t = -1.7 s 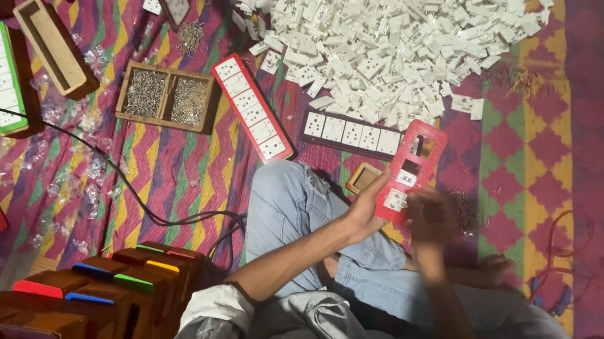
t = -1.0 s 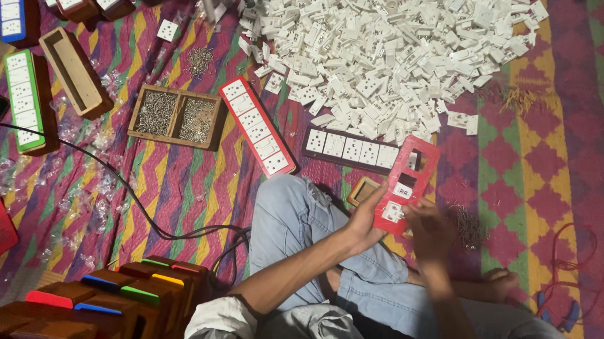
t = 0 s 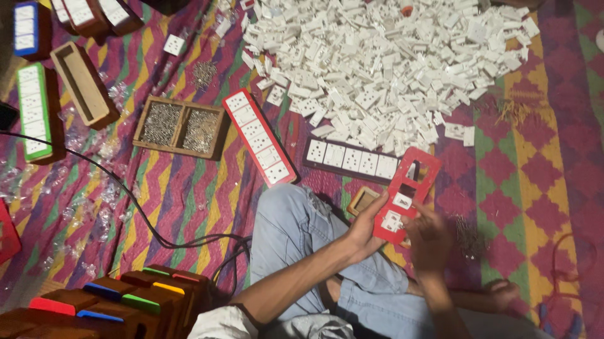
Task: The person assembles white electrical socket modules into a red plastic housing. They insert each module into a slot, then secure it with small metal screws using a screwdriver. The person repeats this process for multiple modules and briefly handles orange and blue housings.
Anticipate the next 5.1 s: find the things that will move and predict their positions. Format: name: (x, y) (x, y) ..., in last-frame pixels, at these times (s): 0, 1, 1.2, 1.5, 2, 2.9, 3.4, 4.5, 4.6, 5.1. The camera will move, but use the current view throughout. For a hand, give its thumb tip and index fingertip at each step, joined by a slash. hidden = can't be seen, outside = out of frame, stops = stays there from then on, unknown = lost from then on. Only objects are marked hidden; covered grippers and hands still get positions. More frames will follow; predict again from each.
small red faceplate with two white modules: (407, 195) (407, 198) (406, 197) (406, 196) (406, 196) (410, 202) (416, 205) (428, 205) (432, 206) (409, 209)
left hand: (384, 193)/(405, 197) (384, 196)/(407, 201) (383, 194)/(403, 198) (385, 195)/(405, 198) (384, 194)/(406, 199) (393, 203)/(403, 199) (399, 208)/(406, 209) (411, 223)/(399, 194) (412, 220)/(408, 199) (408, 219)/(408, 212)
right hand: (404, 222)/(416, 210) (405, 221)/(414, 216) (405, 222)/(413, 212) (403, 220)/(419, 211) (403, 219)/(419, 207) (424, 216)/(414, 206) (416, 221)/(422, 213) (438, 232)/(437, 222) (444, 229)/(440, 218) (518, 226)/(527, 243)

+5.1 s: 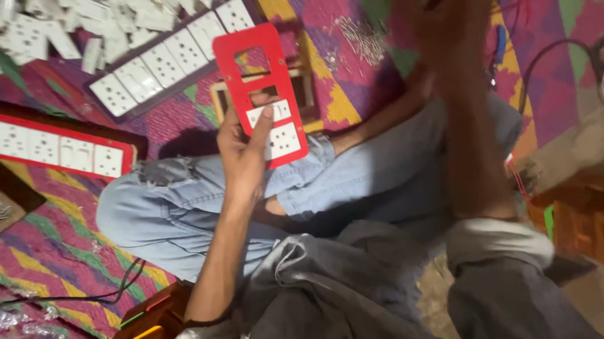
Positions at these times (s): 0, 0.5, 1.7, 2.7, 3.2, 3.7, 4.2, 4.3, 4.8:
small red faceplate with two white modules: (261, 95) (264, 100) (264, 103) (265, 100) (261, 104) (252, 103) (251, 101) (255, 99) (255, 110)
left hand: (268, 111)/(264, 97) (272, 114)/(264, 98) (274, 117)/(264, 102) (275, 114)/(262, 100) (268, 115)/(260, 101) (262, 115)/(251, 101) (262, 115)/(249, 104) (263, 117)/(250, 105) (266, 132)/(250, 113)
right hand: outside/(417, 15) (334, 31)/(332, 15) (335, 29)/(339, 24) (301, 105)/(298, 95) (284, 122)/(280, 115) (280, 123)/(274, 112) (282, 116)/(283, 106) (286, 116)/(284, 99) (303, 96)/(296, 84)

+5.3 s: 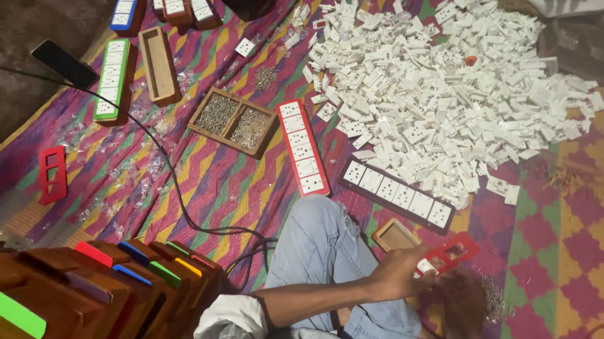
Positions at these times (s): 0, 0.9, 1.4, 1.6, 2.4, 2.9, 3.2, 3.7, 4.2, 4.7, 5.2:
small red faceplate with two white modules: (440, 259) (436, 254) (442, 260) (444, 258) (440, 247) (450, 250) (475, 259) (448, 299) (395, 305) outside outside
left hand: (433, 275)/(427, 258) (431, 271)/(428, 252) (435, 274)/(428, 260) (436, 274)/(432, 256) (441, 266)/(435, 239) (449, 275)/(445, 244) (447, 286)/(447, 234) (435, 320)/(456, 290) (400, 311)/(414, 299) (224, 280)/(213, 265) (34, 328)/outside
right hand: (437, 279)/(447, 268) (437, 278)/(440, 269) (440, 280)/(444, 271) (442, 281)/(446, 272) (445, 268)/(425, 264) (424, 288)/(425, 287) (466, 285)/(472, 275) (472, 287)/(466, 289) (346, 243)/(351, 209) outside outside

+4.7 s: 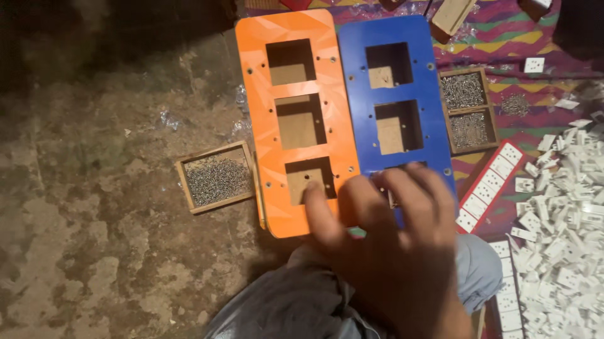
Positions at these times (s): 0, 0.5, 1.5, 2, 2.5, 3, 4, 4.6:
small red faceplate with two white modules: outside (438, 314) outside outside outside outside outside outside
pair of orange and blue housings: (344, 122) (344, 122) (339, 142) (355, 139) (351, 146) (363, 147) outside outside
left hand: (461, 260)/(491, 256) (443, 196)/(484, 183) outside outside outside outside outside outside
right hand: (325, 206)/(311, 185) (263, 230)/(366, 165) (276, 241)/(377, 183) (277, 220)/(389, 179) (286, 251)/(395, 197) (302, 251)/(402, 206) outside outside

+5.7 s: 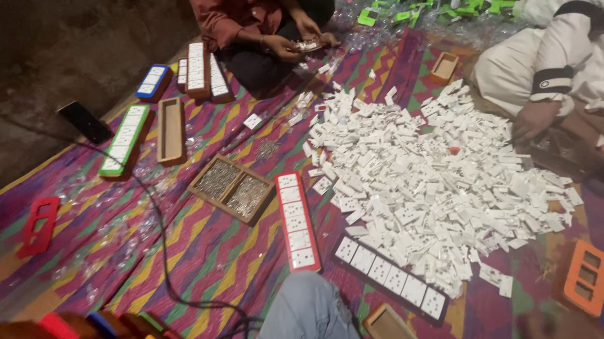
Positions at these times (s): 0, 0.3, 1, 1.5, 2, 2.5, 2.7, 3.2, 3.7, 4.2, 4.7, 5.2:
small red faceplate with two white modules: hidden hidden outside outside (407, 333) outside outside outside outside outside outside outside
right hand: (507, 132)/(534, 117) (502, 140)/(528, 123) (483, 183)/(495, 163) outside outside outside outside outside outside outside/(446, 337) outside/(416, 338) outside/(415, 330)

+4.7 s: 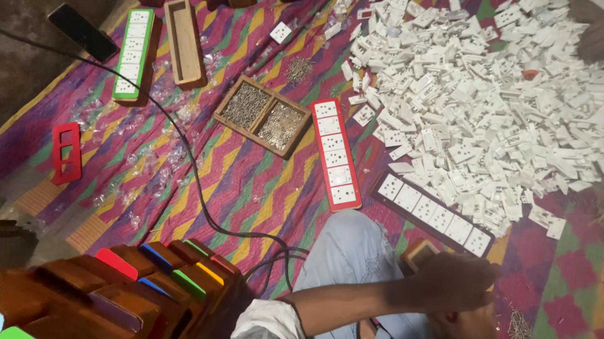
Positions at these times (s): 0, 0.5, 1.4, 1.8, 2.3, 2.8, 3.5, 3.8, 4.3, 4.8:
small red faceplate with two white modules: (457, 300) (454, 290) (442, 289) (446, 288) (443, 289) (442, 285) stops
long maroon panel with white sockets: outside outside outside outside outside outside outside outside outside (379, 56)
left hand: (489, 295)/(492, 277) (459, 279)/(458, 274) (423, 289)/(434, 261) (427, 288)/(434, 268) (479, 236)/(478, 198) (347, 91)/(383, 76) (326, 98)/(363, 78) (338, 91)/(373, 77) (403, 54)/(411, 49) (417, 94)/(415, 96)
right hand: (441, 295)/(458, 274) (437, 293)/(458, 268) (427, 304)/(450, 272) (424, 297)/(451, 276) (424, 304)/(451, 284) (422, 298)/(448, 274) (420, 298)/(453, 283) (418, 296)/(453, 282) (418, 292)/(443, 279) (420, 297)/(441, 286)

